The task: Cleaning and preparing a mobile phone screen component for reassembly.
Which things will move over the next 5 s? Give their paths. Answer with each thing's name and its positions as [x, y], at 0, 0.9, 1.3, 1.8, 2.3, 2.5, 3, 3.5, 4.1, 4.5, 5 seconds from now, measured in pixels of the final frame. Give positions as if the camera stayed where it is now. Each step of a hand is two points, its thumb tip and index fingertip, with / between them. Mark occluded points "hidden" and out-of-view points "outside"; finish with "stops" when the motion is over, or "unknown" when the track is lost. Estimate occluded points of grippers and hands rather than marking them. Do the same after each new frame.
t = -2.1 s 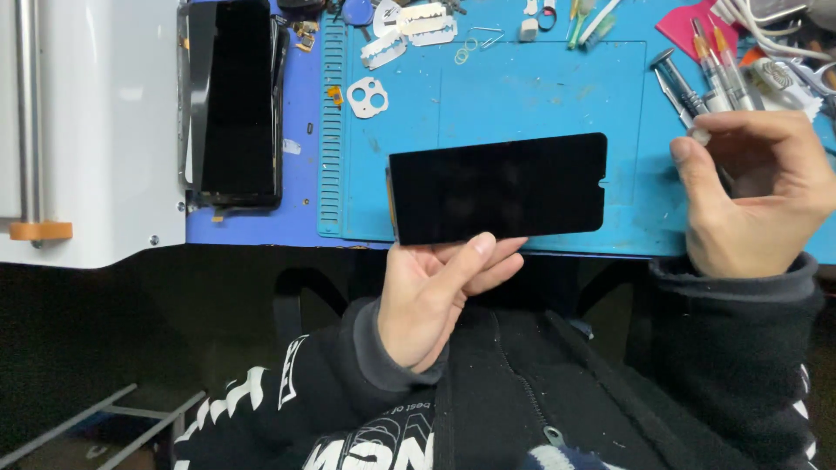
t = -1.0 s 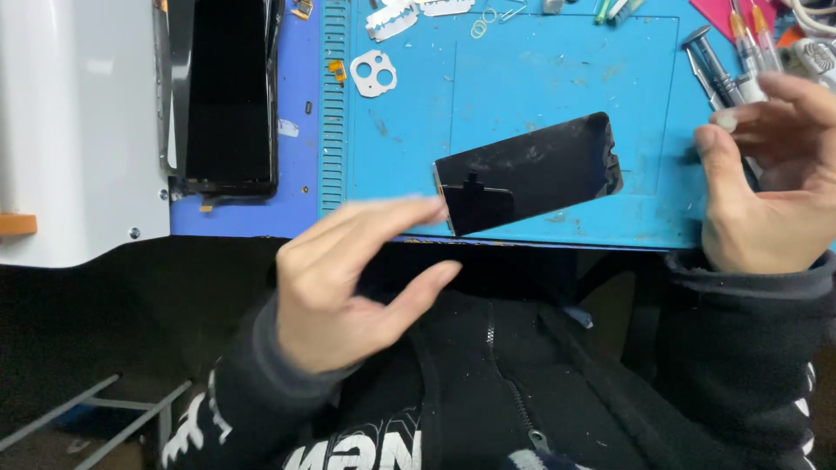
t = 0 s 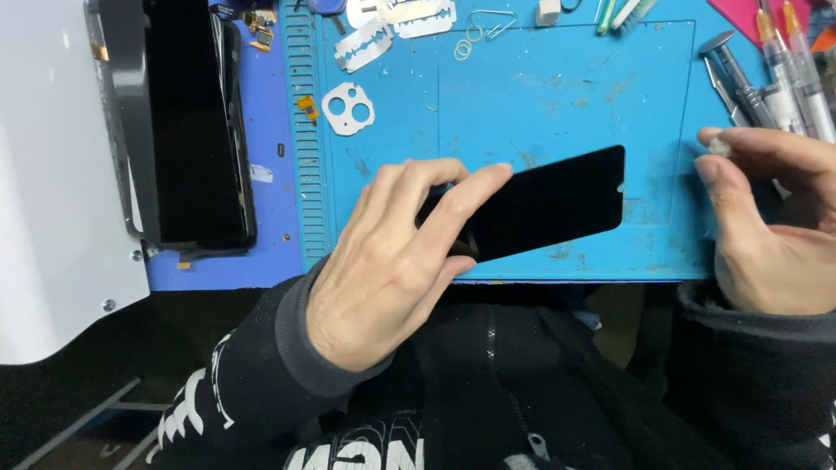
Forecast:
black phone screen panel with notch: [525, 206] [521, 220] [526, 214] [516, 193] [505, 182] [506, 183] [508, 188] [505, 182] stops
small whitish wad of adhesive: [718, 148] [720, 149] [715, 151] [605, 177] [588, 169] [592, 165] [583, 164] [577, 156] [583, 159] [582, 162] [582, 172]
left hand: [463, 267]/[497, 165] [445, 202]/[486, 163] [525, 269]/[532, 169] [537, 246]/[530, 160] [545, 235]/[528, 141] [547, 236]/[530, 142] [546, 240]/[530, 147] [547, 242]/[540, 146] [548, 230]/[541, 138] [545, 236]/[535, 140] [547, 240]/[537, 144]
right hand: [710, 169]/[738, 143] [721, 189]/[736, 166] [725, 181]/[748, 158] [620, 184]/[618, 158] [585, 215]/[581, 181] [592, 212]/[587, 175] [587, 196]/[582, 157] [580, 187]/[576, 146] [574, 200]/[579, 157] [588, 205]/[587, 164] [584, 217]/[585, 180]

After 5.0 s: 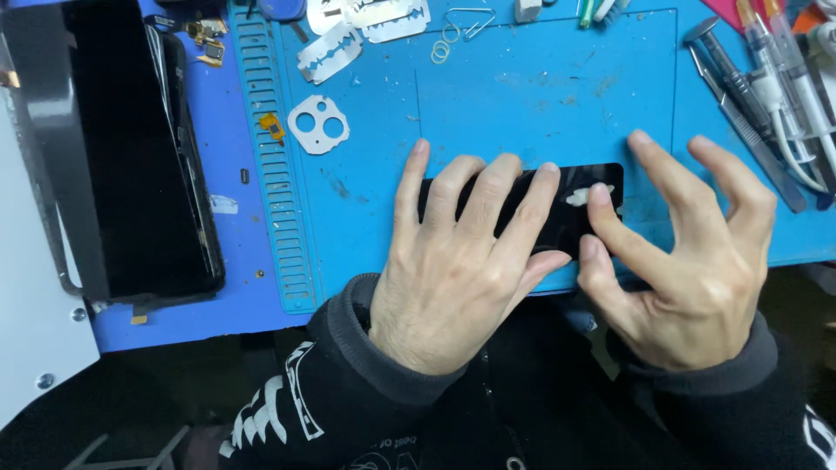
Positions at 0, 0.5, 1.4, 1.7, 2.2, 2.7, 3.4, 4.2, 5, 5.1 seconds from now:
small whitish wad of adhesive: [589, 195] [588, 191] [574, 184] [563, 180] [569, 191] [562, 173] [567, 197] [558, 170] [572, 197] [565, 179]
left hand: [560, 269]/[548, 175] [560, 262]/[554, 168] [561, 263]/[545, 140] [556, 266]/[526, 129] [552, 251]/[542, 110] [542, 263]/[542, 120] [540, 268]/[541, 128] [539, 253]/[532, 138] [548, 264]/[530, 145] [548, 269]/[531, 150]
right hand: [594, 241]/[594, 204] [594, 242]/[596, 202] [580, 228]/[583, 183] [566, 223]/[567, 179] [578, 241]/[570, 199] [538, 231]/[540, 173] [554, 252]/[555, 201] [543, 224]/[536, 170] [585, 252]/[573, 213] [562, 234]/[559, 186]

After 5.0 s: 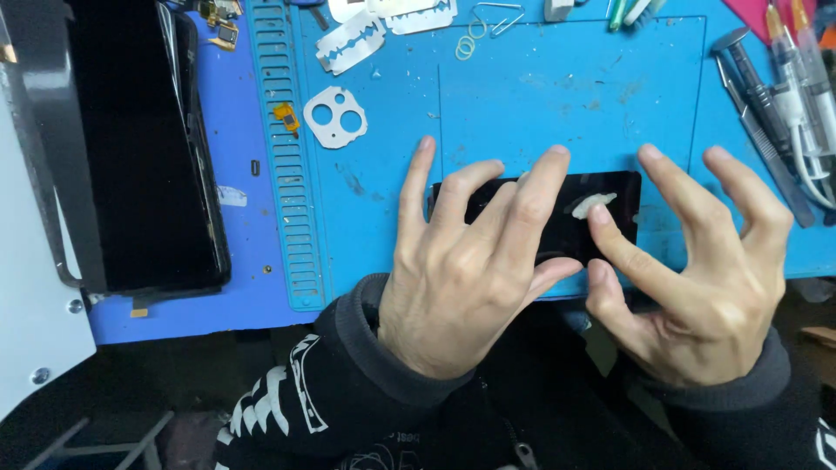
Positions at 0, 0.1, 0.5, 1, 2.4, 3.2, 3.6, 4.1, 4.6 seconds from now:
black phone screen panel with notch: [536, 222] [534, 221] [536, 219] [538, 221] [546, 232] [554, 242] [549, 237] [537, 240] [531, 242]
small whitish wad of adhesive: [593, 204] [588, 185] [576, 174] [575, 180] [603, 199] [593, 211] [642, 194] [576, 218] [584, 221]
left hand: [571, 269]/[564, 147] [570, 274]/[566, 151] [564, 259]/[563, 145] [558, 271]/[572, 136] [574, 292]/[562, 158] [551, 297]/[556, 165] [550, 292]/[546, 160] [542, 296]/[527, 169] [537, 295]/[524, 182]
right hand: [604, 260]/[595, 220] [582, 240]/[583, 192] [575, 215]/[577, 160] [573, 224]/[580, 163] [599, 247]/[600, 199] [613, 228]/[614, 194] [660, 202]/[661, 179] [598, 238]/[571, 214] [585, 272]/[570, 233]

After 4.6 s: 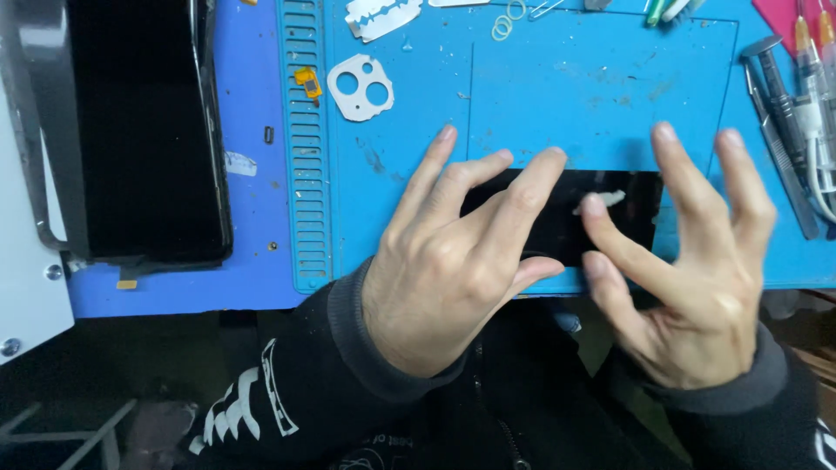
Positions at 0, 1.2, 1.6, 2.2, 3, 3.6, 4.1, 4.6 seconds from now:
small whitish wad of adhesive: [602, 201] [613, 197] [584, 210] [597, 199] [584, 180] [597, 196] [590, 178] [591, 208]
left hand: [552, 277]/[560, 150] [562, 285]/[563, 150] [560, 274]/[558, 143] [552, 272]/[548, 159] [546, 269]/[549, 159] [548, 266]/[546, 157] stops
right hand: [597, 255]/[587, 212] [634, 219]/[625, 189] [613, 231]/[586, 199] [593, 275]/[592, 211] [582, 251]/[559, 183] [560, 267]/[565, 201] [572, 249]/[560, 183] [625, 241]/[619, 204]

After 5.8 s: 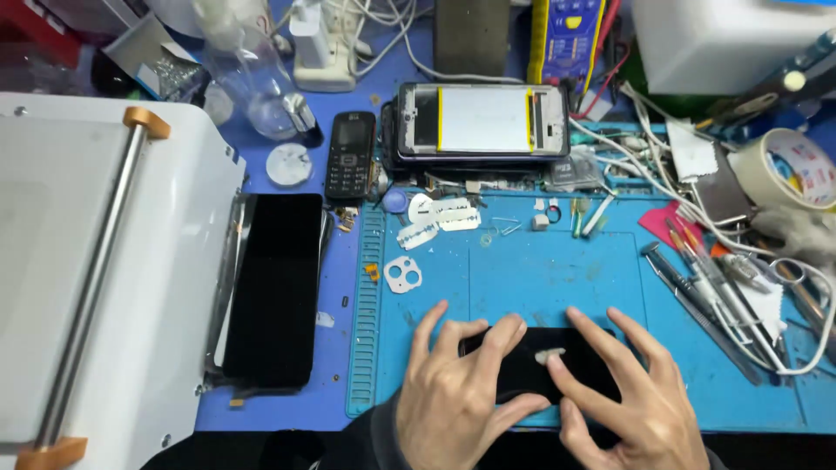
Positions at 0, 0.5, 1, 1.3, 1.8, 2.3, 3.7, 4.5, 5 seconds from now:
small whitish wad of adhesive: [550, 354] [537, 332] [531, 345] [574, 344] [550, 337] [556, 349] [569, 357] hidden hidden
right hand: [567, 402]/[551, 363] [536, 376]/[529, 327] [547, 371]/[538, 340] [593, 350]/[585, 332] [569, 354]/[544, 332] [578, 389]/[551, 354] [592, 393]/[570, 365] [567, 365]/[558, 322] [561, 364]/[540, 318]

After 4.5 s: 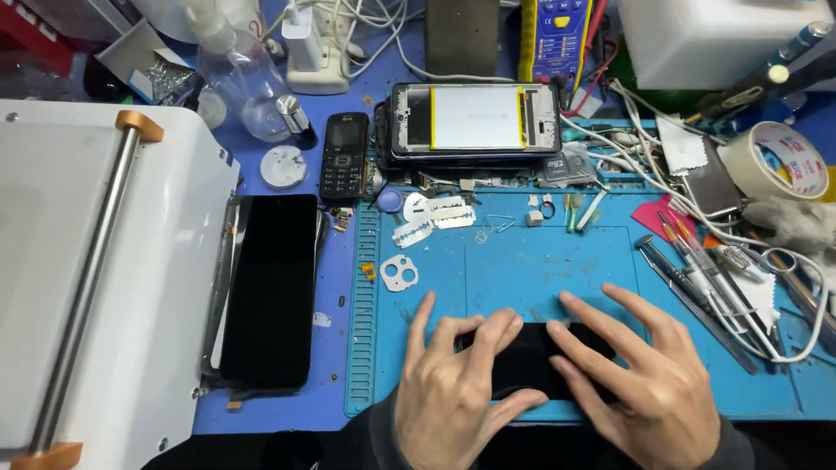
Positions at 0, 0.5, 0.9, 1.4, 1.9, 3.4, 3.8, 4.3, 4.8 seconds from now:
black phone screen panel with notch: [537, 360] [535, 369] [534, 367] [535, 367] [536, 369] [524, 369] [516, 364] stops
small whitish wad of adhesive: hidden hidden hidden hidden hidden [538, 357] [536, 335] stops
left hand: [538, 407]/[509, 314] [539, 415]/[508, 321] [538, 413]/[509, 319] [534, 415]/[511, 320] [540, 413]/[509, 322] [521, 418]/[499, 324] [518, 408]/[493, 320] stops
right hand: [564, 365]/[553, 322] [558, 365]/[535, 319] [561, 370]/[534, 327] [550, 363]/[525, 325] [568, 372]/[539, 336] [555, 384]/[539, 354] [529, 381]/[521, 330] [546, 380]/[530, 345] [543, 371]/[520, 339]

